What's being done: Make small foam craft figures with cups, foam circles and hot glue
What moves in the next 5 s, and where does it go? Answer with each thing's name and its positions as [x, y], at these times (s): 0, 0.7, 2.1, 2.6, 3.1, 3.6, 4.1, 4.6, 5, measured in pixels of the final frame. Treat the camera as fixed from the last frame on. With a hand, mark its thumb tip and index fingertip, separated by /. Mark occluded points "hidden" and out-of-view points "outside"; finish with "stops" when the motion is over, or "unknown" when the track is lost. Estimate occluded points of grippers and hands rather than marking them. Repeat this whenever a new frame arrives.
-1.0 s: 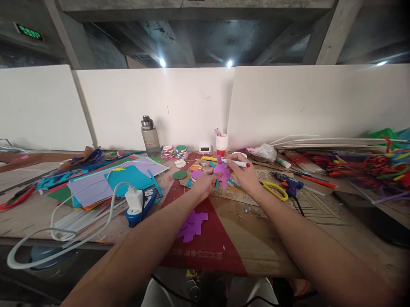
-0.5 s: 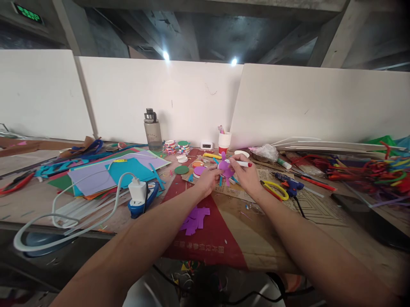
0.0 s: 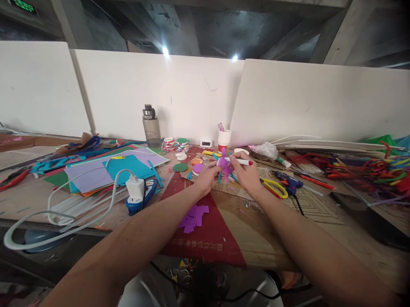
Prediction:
purple foam craft figure with blue legs: [224, 166] [225, 165] [223, 163] [224, 162] [224, 162] [223, 160] stops
left hand: [227, 167]/[226, 167] [227, 166]/[226, 165] [228, 165]/[227, 163] [230, 164]/[230, 162] [229, 163]/[229, 161] [226, 162]/[226, 160] [223, 159]/[222, 158] [222, 158]/[219, 160] [224, 159]/[223, 158]

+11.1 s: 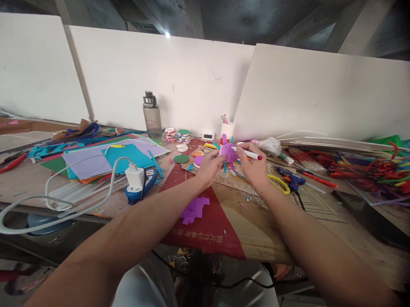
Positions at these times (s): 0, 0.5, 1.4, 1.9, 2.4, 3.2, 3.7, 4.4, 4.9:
left hand: [231, 155]/[230, 154] [231, 156]/[230, 154] [230, 155]/[229, 155] [230, 155]/[229, 155] [230, 154]/[227, 155] [230, 155]/[226, 157] [225, 154]/[221, 154] [227, 154]/[225, 153] [228, 155]/[223, 156]

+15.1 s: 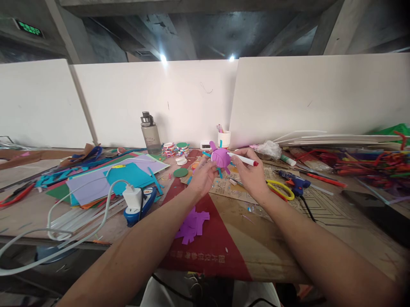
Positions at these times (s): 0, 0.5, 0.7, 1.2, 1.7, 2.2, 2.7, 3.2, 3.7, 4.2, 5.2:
purple foam craft figure with blue legs: [220, 159] [215, 154] [216, 153] [223, 154] [226, 168] [227, 168] [221, 158] [223, 159] [224, 159] [224, 160] [221, 154]
white marker with red end: [245, 159] [255, 157] [245, 157] [244, 160] [244, 158] [259, 149] [245, 161] [246, 161] [246, 161] [247, 161] [257, 158]
left hand: [219, 161]/[212, 160] [215, 160]/[206, 162] [215, 158]/[208, 159] [224, 161]/[215, 163] [206, 149]/[216, 157] [223, 166]/[224, 167] [221, 160]/[217, 163] [226, 162]/[221, 166] [226, 163]/[221, 165] [226, 164]/[221, 164] [220, 159]/[213, 160]
right hand: [232, 156]/[234, 157] [244, 150]/[241, 149] [236, 153]/[238, 151] [229, 158]/[237, 155] [233, 170]/[230, 157] [245, 146]/[245, 143] [232, 156]/[231, 159] [233, 156]/[232, 156] [233, 155]/[233, 157] [233, 156]/[233, 157] [245, 149]/[244, 148]

